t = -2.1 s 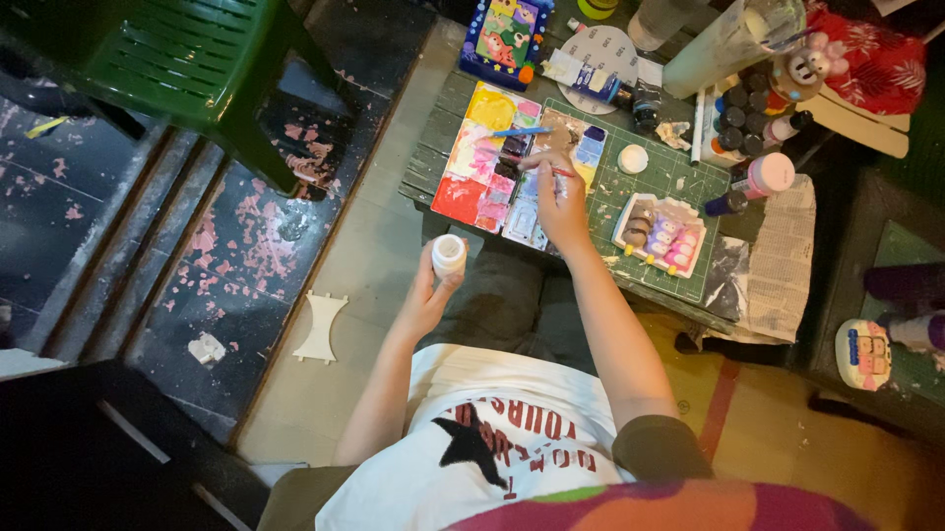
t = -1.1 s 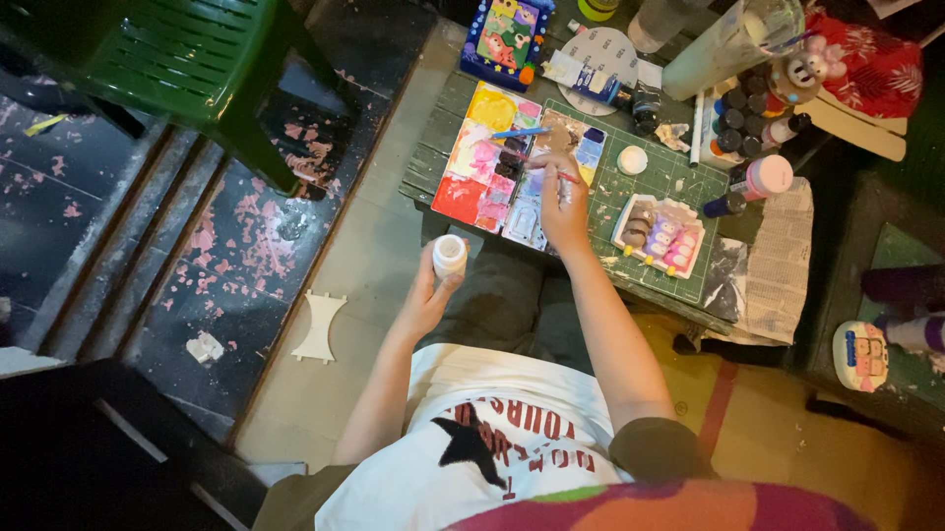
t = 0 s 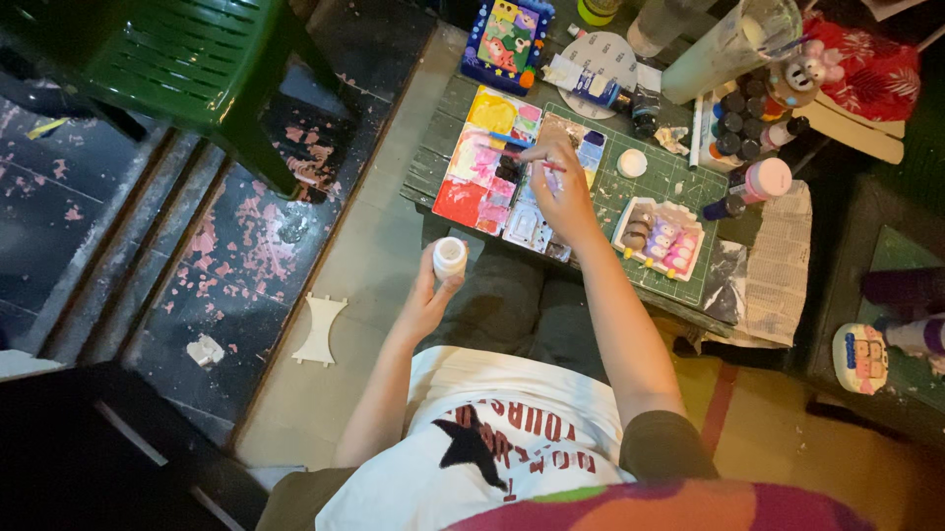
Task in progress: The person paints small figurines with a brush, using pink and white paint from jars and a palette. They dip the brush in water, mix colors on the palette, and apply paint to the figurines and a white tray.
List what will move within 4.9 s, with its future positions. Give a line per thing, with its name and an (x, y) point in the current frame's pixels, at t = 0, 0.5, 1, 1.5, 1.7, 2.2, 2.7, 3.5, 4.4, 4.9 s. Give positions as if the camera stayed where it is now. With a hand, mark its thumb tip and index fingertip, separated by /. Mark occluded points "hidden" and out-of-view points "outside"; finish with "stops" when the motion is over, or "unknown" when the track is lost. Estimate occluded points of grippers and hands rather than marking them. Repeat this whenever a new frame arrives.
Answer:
red-handled paintbrush: (534, 162) (545, 159) (539, 172) (532, 172) (535, 172) (544, 176) (527, 168) (525, 184) (543, 190) (526, 177)
right hand: (535, 165)/(528, 162) (543, 154)/(539, 157) (537, 170)/(530, 167) (533, 174)/(523, 170) (541, 172)/(530, 172) (544, 180)/(532, 177) (524, 172)/(525, 155) (526, 187)/(521, 185) (546, 191)/(536, 188) (529, 183)/(524, 173)

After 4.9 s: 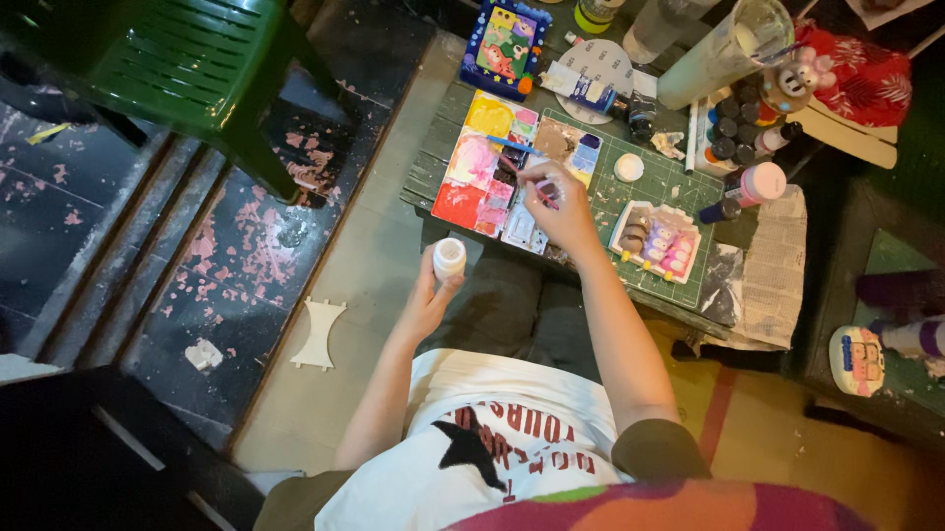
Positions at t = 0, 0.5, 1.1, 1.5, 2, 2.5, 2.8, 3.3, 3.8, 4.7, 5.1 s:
right hand: (527, 187)/(522, 176) (522, 180)/(515, 173) (519, 173)/(511, 168) (524, 175)/(515, 171) (524, 173)/(514, 172) (536, 166)/(524, 165) (532, 175)/(523, 171) (529, 186)/(523, 176) (519, 200)/(510, 193) (521, 185)/(513, 174) (520, 192)/(514, 179)

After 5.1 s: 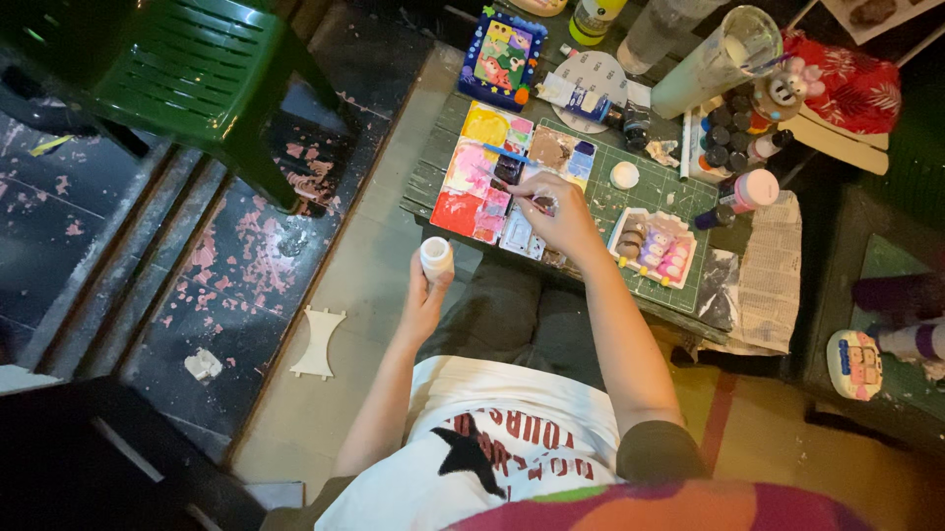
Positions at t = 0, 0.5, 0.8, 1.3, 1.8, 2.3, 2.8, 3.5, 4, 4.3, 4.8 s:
red-handled paintbrush: (514, 190) (506, 203) (509, 207) (515, 185) (515, 188) (505, 204) (496, 205) (523, 189) (513, 180) (519, 191) (507, 197)
right hand: (518, 202)/(512, 189) (509, 220)/(507, 210) (508, 218)/(508, 208) (523, 192)/(521, 185) (522, 198)/(519, 190) (510, 217)/(506, 205) (495, 227)/(494, 216) (525, 193)/(522, 186) (518, 187)/(515, 182) (523, 197)/(524, 192) (509, 208)/(508, 199)

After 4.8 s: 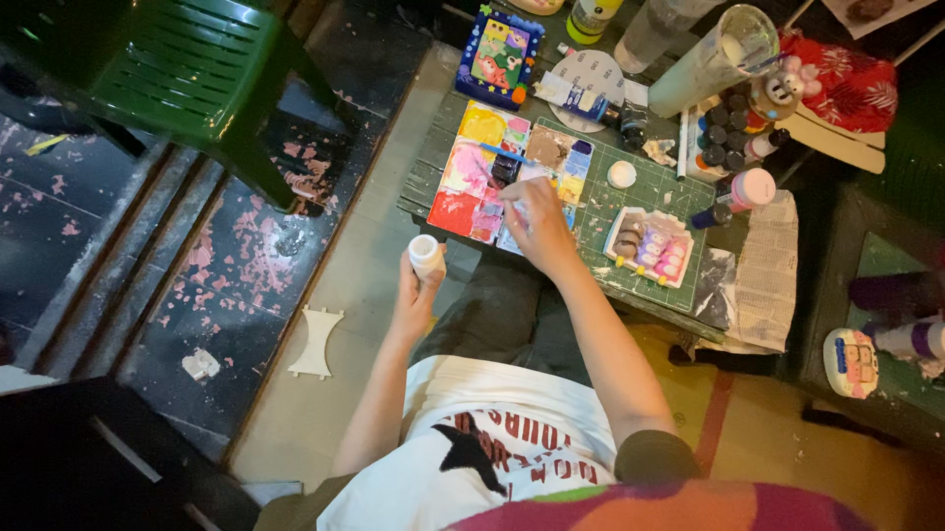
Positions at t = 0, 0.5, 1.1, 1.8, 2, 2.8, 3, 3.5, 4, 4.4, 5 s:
small white paint jar: (427, 257) (426, 256) (429, 257) (430, 249) (422, 255) (418, 254) (422, 253) (432, 251) (428, 252) (427, 251) (425, 235)
red-handled paintbrush: (503, 196) (511, 194) (499, 201) (483, 203) (484, 201) (503, 173) (507, 175) (509, 180) (512, 181) (508, 179) (517, 176)
left hand: (440, 266)/(434, 244) (441, 265)/(433, 240) (441, 266)/(435, 242) (443, 261)/(436, 236) (436, 265)/(429, 241) (431, 262)/(425, 239) (436, 262)/(429, 237) (449, 263)/(438, 235) (445, 262)/(432, 241) (444, 262)/(430, 239) (444, 250)/(423, 221)
right hand: (506, 207)/(504, 198) (518, 203)/(518, 197) (507, 218)/(504, 206) (490, 225)/(488, 213) (489, 226)/(486, 212) (507, 175)/(503, 168) (508, 175)/(505, 173) (509, 183)/(509, 181) (508, 182)/(508, 181) (511, 184)/(511, 179) (512, 176)/(512, 176)

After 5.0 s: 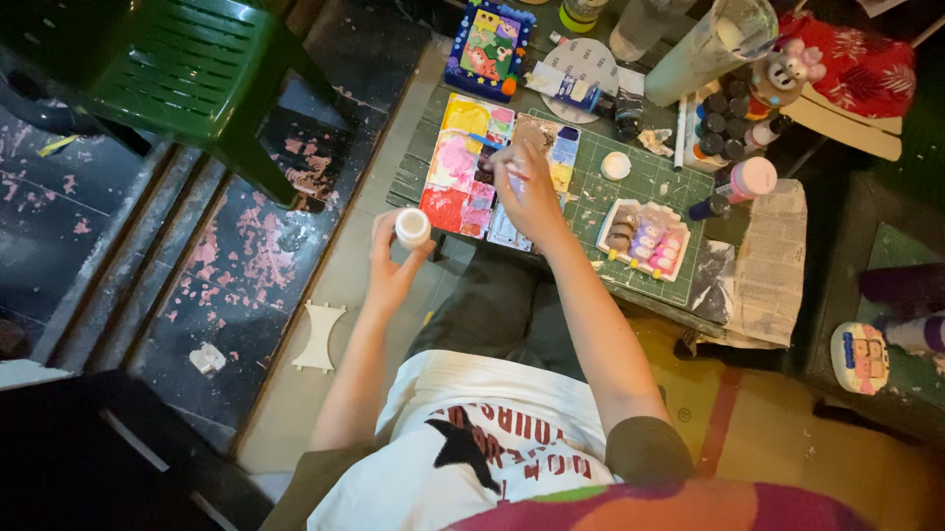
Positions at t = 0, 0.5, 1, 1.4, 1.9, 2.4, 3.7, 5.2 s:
small white paint jar: (412, 229) (438, 210) (556, 180) (552, 193) (532, 204) (585, 265) (623, 292) (622, 328)
round white jar lid: (616, 165) (616, 165) (616, 165) (616, 165) (583, 190) (629, 266) (658, 283) (656, 310)
red-handled paintbrush: (503, 168) (587, 189) (740, 238) (670, 154) (643, 154) (686, 201) (706, 232) (669, 229)
left hand: (432, 244)/(411, 215) (450, 228)/(431, 194) (563, 200)/(552, 164) (562, 210)/(547, 176) (543, 225)/(529, 181) (574, 292)/(579, 240) (623, 315)/(618, 268) (625, 303)/(630, 339)
right hand: (498, 168)/(499, 168) (612, 190)/(602, 189) (754, 265)/(752, 260) (599, 199)/(630, 183) (578, 214)/(610, 184) (630, 287)/(685, 273) (653, 306)/(684, 281) (654, 310)/(666, 309)

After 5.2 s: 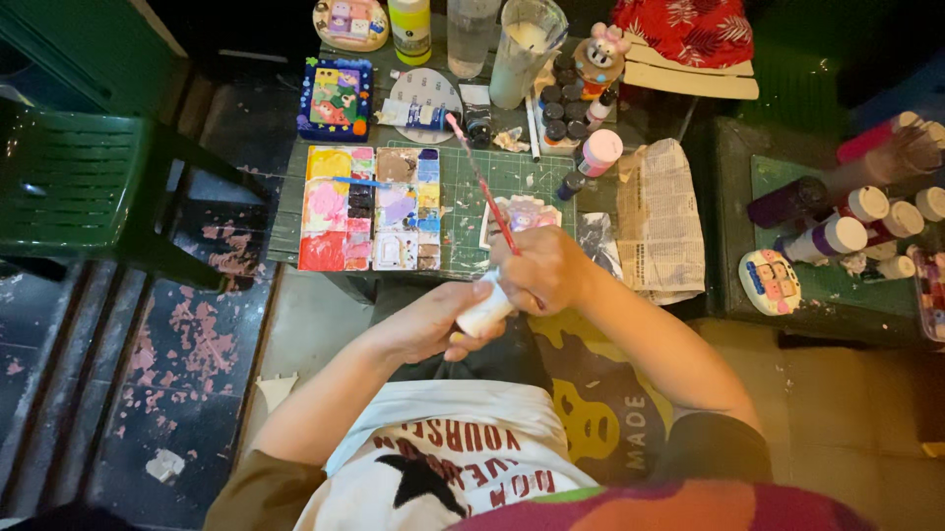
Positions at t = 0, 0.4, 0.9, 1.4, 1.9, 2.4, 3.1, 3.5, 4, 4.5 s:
small white paint jar: (486, 307) (493, 275) (487, 270) (488, 295) (484, 281) (488, 287) (481, 279) (481, 333) (484, 303) (504, 277)
round white jar lid: (506, 282) (505, 277) (504, 272) (503, 266) (482, 244) (492, 251) (491, 285) (490, 306) hidden hidden
red-handled paintbrush: (493, 207) (498, 193) (493, 179) (484, 209) (562, 215) (561, 220) (495, 199) (456, 231) (476, 222) (520, 231)
left hand: (481, 284)/(504, 315) (502, 295)/(496, 274) (502, 287)/(500, 267) (484, 296)/(508, 300) (487, 294)/(472, 233) (493, 329)/(481, 244) (500, 297)/(483, 267) (477, 361)/(517, 336) (506, 340)/(503, 333) (516, 301)/(507, 269)
right hand: (506, 282)/(514, 278) (508, 241)/(506, 239) (499, 238)/(498, 227) (507, 253)/(502, 255) (487, 316)/(536, 272) (492, 321)/(542, 284) (480, 255)/(495, 243) (499, 304)/(481, 284) (491, 285)/(497, 268) (511, 258)/(516, 251)

